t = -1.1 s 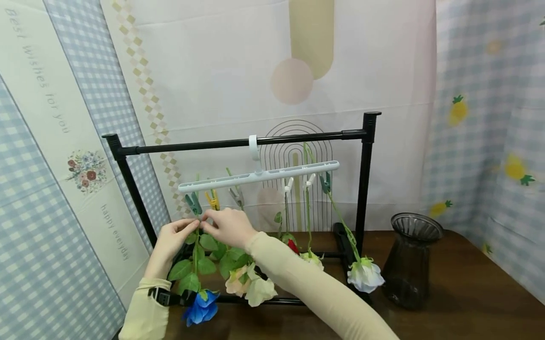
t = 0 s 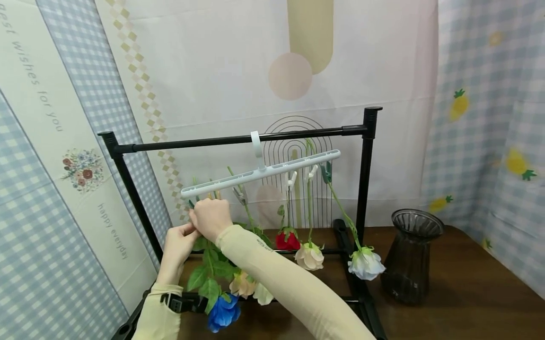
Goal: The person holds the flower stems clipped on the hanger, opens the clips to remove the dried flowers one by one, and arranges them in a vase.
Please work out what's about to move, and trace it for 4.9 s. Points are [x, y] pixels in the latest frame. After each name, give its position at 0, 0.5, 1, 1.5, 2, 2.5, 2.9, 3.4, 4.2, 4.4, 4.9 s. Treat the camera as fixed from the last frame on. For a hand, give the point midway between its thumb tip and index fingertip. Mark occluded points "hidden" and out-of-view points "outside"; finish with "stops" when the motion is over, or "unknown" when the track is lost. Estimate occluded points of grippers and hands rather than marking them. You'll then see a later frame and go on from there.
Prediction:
blue rose with leafy stem: [212, 276] [208, 277] [181, 272] [186, 276] [224, 278] [259, 285] [283, 290] [304, 297] [344, 288] [370, 257] [451, 141]
left hand: [207, 224] [206, 225] [176, 225] [179, 227] [224, 232] [274, 243] [301, 252] [325, 268] [326, 250] [338, 253] [389, 269]
right hand: [200, 215] [202, 213] [201, 213] [224, 231] [264, 256] [280, 247] [301, 246] [322, 262] [382, 228] [411, 203] [421, 184]

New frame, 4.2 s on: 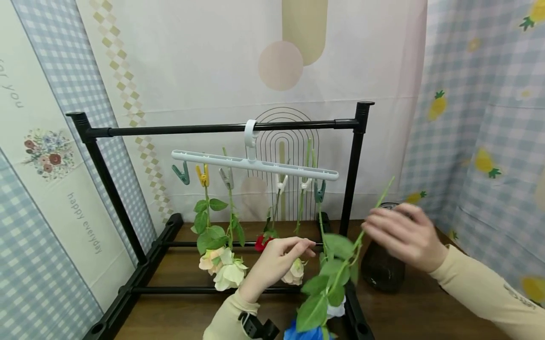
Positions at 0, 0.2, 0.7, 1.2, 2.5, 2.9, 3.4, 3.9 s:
blue rose with leafy stem: [334, 281] [358, 251] [437, 140] [433, 127] [402, 174] [385, 177] [382, 198] [381, 199]
left hand: [314, 244] [325, 247] [374, 262] [380, 239] [388, 233] stops
right hand: [372, 223] [399, 199] [407, 180] [405, 179] [391, 212] [391, 216] [400, 209] [400, 203]

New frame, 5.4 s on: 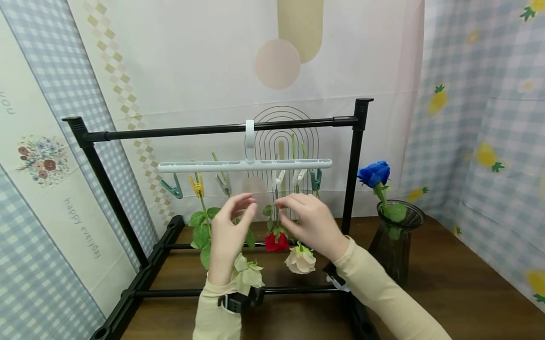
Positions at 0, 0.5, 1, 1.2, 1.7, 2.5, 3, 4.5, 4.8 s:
peach rose with leafy stem: [205, 236] [205, 236] [212, 242] [215, 242] [218, 244] [212, 252] [202, 257] [204, 255] [215, 258]
left hand: [257, 200] [204, 201] [200, 200] [204, 197] [211, 203] [210, 205] [203, 213] [216, 209] [223, 216]
right hand: [280, 209] [226, 217] [207, 195] [210, 194] [204, 190] [206, 186] [205, 187] [209, 204] [223, 218]

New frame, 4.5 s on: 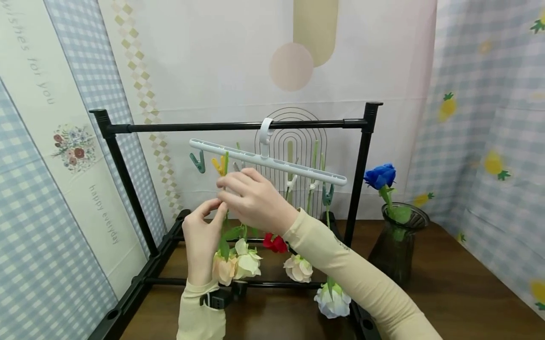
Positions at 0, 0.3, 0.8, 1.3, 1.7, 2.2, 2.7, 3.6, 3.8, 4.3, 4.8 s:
peach rose with leafy stem: [223, 236] [232, 240] [266, 261] [288, 270] [319, 267] [361, 243] [394, 199] [435, 144] [431, 156] [425, 163] [424, 156]
left hand: [228, 201] [234, 208] [270, 225] [296, 233] [303, 225] [317, 215] [361, 226] [379, 227] [384, 227] [390, 230] [396, 230]
right hand: [223, 195] [235, 209] [270, 220] [296, 232] [324, 215] [367, 188] unknown

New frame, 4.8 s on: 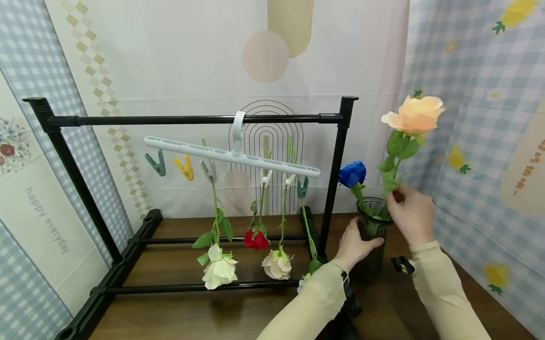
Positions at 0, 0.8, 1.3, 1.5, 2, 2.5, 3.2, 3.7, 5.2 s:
peach rose with leafy stem: [400, 153] [378, 177] [365, 181] [370, 185] stops
cream rose with leafy stem: [217, 230] [217, 230] [217, 230] [217, 230] [217, 230] [217, 230] [217, 230] [217, 230] [231, 230]
left hand: [372, 227] [372, 229] [373, 229] [373, 229] [369, 230] [369, 255] [294, 217] [221, 182] [228, 197]
right hand: [391, 195] [381, 213] [380, 211] [386, 204] [369, 197] [352, 195] [296, 213] [251, 193] [217, 177]

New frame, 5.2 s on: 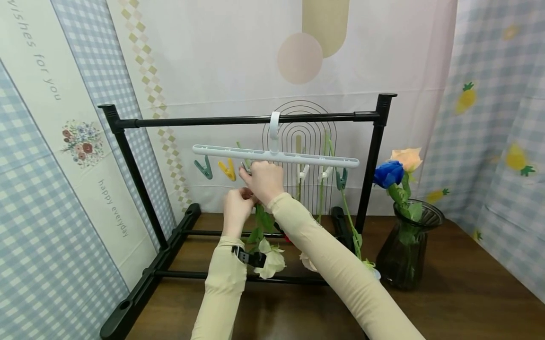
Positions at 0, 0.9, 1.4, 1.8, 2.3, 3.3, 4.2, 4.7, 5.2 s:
cream rose with leafy stem: [262, 225] [260, 236] [257, 241] [249, 245] [247, 264] [299, 288] [338, 296] [408, 274] hidden
left hand: [260, 194] [260, 203] [257, 210] [250, 215] [252, 231] [311, 260] [343, 256] [373, 249] [394, 239]
right hand: [251, 174] [249, 176] [248, 177] [251, 182] [261, 217] [307, 249] [346, 242] [402, 204] unknown

